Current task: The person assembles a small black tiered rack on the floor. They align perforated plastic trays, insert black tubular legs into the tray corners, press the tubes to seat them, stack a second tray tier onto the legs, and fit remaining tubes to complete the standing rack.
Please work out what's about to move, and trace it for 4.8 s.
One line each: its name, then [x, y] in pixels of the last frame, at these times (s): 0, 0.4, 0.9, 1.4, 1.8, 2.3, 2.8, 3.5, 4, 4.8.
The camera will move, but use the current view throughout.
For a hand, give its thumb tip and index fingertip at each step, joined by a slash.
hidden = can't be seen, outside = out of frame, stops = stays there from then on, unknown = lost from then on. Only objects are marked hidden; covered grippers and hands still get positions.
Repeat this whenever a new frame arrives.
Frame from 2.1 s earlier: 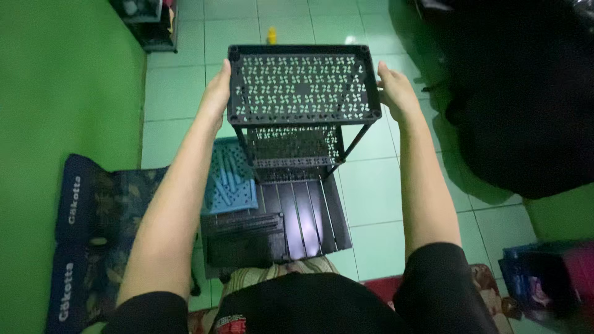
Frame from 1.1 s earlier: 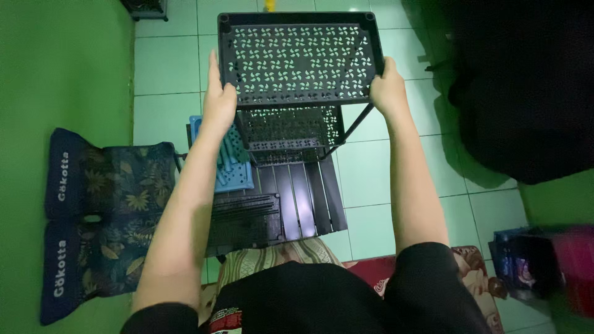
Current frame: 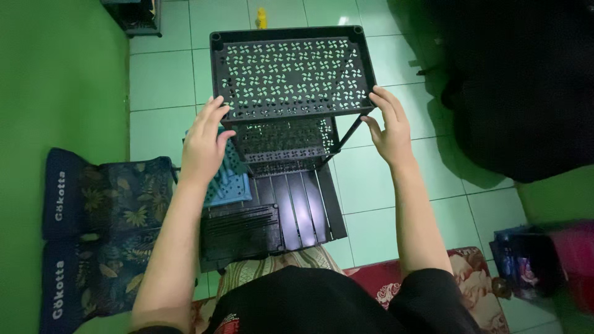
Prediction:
black plastic tube: hidden hidden hidden hidden hidden [259, 251] [265, 241] [255, 255] [255, 270] [292, 268]
left hand: [232, 133]/[225, 109] [230, 134]/[225, 112] [231, 136]/[226, 115] [227, 171]/[196, 127] [217, 227]/[195, 184] [219, 267]/[212, 229] [205, 267]/[202, 231] [241, 260]/[246, 247] [239, 247]/[248, 247] [239, 236]/[235, 219]
right hand: [363, 117]/[372, 95] [362, 118]/[370, 100] [362, 120]/[369, 103] [357, 150]/[383, 130] [299, 229]/[308, 212] [267, 261]/[267, 248] [268, 244]/[272, 241] [261, 284]/[264, 274] [269, 303]/[277, 294] [333, 309]/[368, 309]

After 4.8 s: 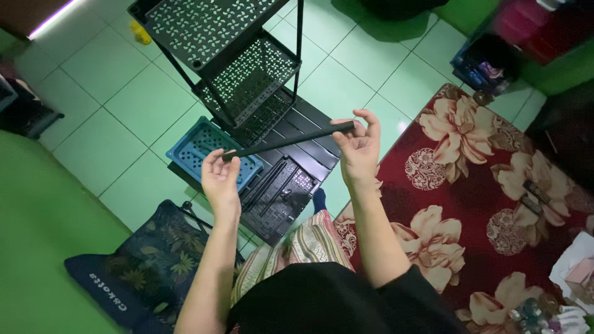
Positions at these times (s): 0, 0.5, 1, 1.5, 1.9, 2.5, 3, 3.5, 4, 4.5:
black plastic tube: [289, 141] [281, 147] [276, 149] [261, 150] [325, 55] outside outside outside outside outside
left hand: [235, 160]/[221, 152] [234, 166]/[234, 166] [232, 168]/[233, 168] [214, 167]/[198, 167] [266, 126]/[239, 103] [306, 81]/[278, 58] [311, 90]/[292, 57] [310, 89]/[290, 55] [308, 90]/[291, 55] [306, 93]/[290, 56]
right hand: [335, 135]/[355, 114] [311, 143]/[337, 127] [301, 143]/[323, 120] [318, 143]/[316, 132] [321, 107]/[321, 96] outside outside outside outside outside

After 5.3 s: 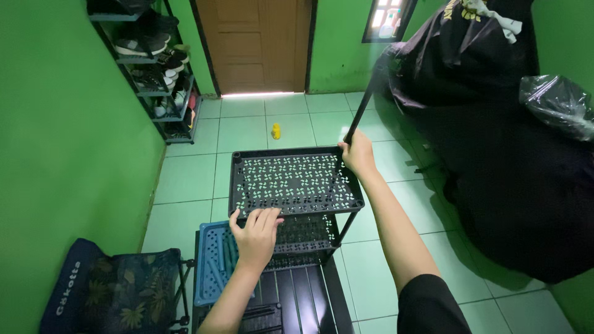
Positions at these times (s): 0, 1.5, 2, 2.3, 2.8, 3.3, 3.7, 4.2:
black plastic tube: [363, 102] [359, 110] [356, 109] [354, 111] [375, 127] [375, 127] hidden hidden
left hand: [278, 218]/[276, 210] [276, 218]/[273, 213] [274, 220]/[272, 215] [273, 220]/[271, 214] [276, 234]/[272, 210] [257, 272]/[239, 236] [231, 302]/[209, 261] [204, 325]/[183, 283]
right hand: [341, 143]/[349, 139] [339, 146]/[344, 144] [338, 148]/[342, 145] [335, 149]/[338, 144] [381, 181]/[384, 175] [311, 272]/[312, 270] outside/[260, 322] outside/[260, 325]

